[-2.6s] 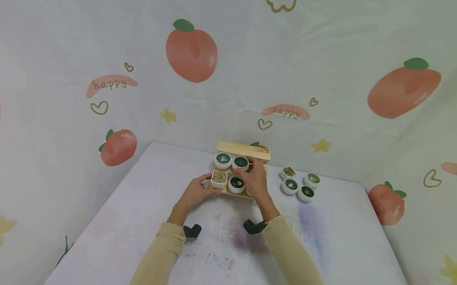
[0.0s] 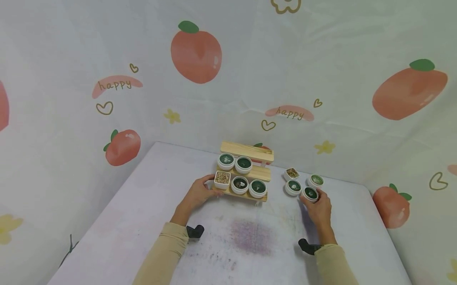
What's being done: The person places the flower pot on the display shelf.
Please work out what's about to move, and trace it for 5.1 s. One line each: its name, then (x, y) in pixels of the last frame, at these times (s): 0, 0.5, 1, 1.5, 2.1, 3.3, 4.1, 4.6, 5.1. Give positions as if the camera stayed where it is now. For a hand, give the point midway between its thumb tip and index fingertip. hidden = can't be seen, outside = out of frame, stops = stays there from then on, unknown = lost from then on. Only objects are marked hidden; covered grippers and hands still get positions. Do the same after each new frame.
round white pot with dark green plant: (310, 195) (312, 191) (302, 180) (286, 172) (271, 170) (262, 169) stops
right hand: (310, 195) (312, 192) (302, 180) (286, 174) (270, 171) (261, 169) (279, 176) (290, 184) (293, 188)

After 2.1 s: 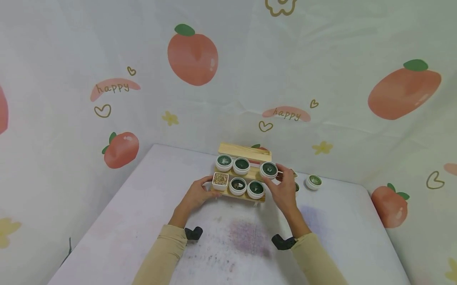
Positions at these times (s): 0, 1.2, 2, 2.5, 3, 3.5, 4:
right hand: (268, 172) (259, 170) (277, 177) (288, 185) (291, 189) stops

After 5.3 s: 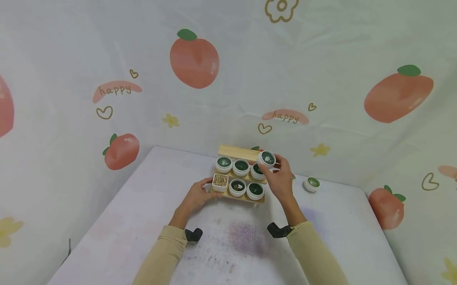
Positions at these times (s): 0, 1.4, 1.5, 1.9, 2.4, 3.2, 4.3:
round white pot with green and white plant: (267, 159) (229, 146) stops
right hand: (265, 160) (227, 145) (228, 145) (228, 144) (232, 146) (262, 153) (288, 175)

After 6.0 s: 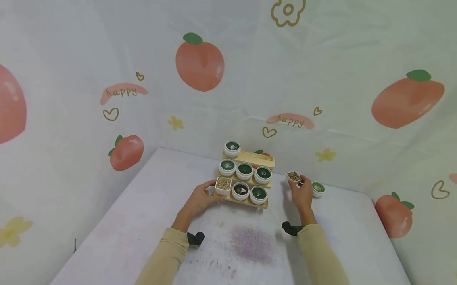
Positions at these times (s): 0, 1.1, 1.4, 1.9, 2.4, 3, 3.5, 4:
square white pot with brownish plant: (294, 178) (271, 153) (262, 151) (252, 151) stops
right hand: (296, 179) (274, 153) (264, 151) (254, 150) (252, 149) (257, 151) (273, 158) (287, 168)

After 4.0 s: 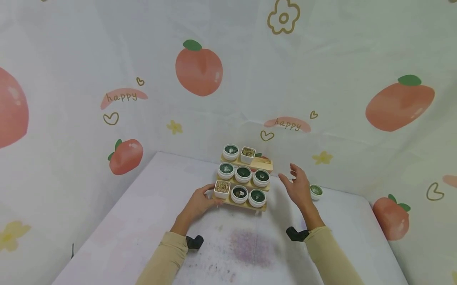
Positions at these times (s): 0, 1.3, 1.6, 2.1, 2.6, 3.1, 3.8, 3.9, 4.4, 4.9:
round white pot with light green plant: (316, 192) (316, 191) (315, 191) (315, 191) (315, 191) (315, 191) (313, 184) (310, 182) (291, 169) (274, 160)
right hand: (285, 170) (314, 190) (315, 192) (315, 191) (317, 193) (317, 195) (314, 187) (311, 185) (292, 172) (275, 162)

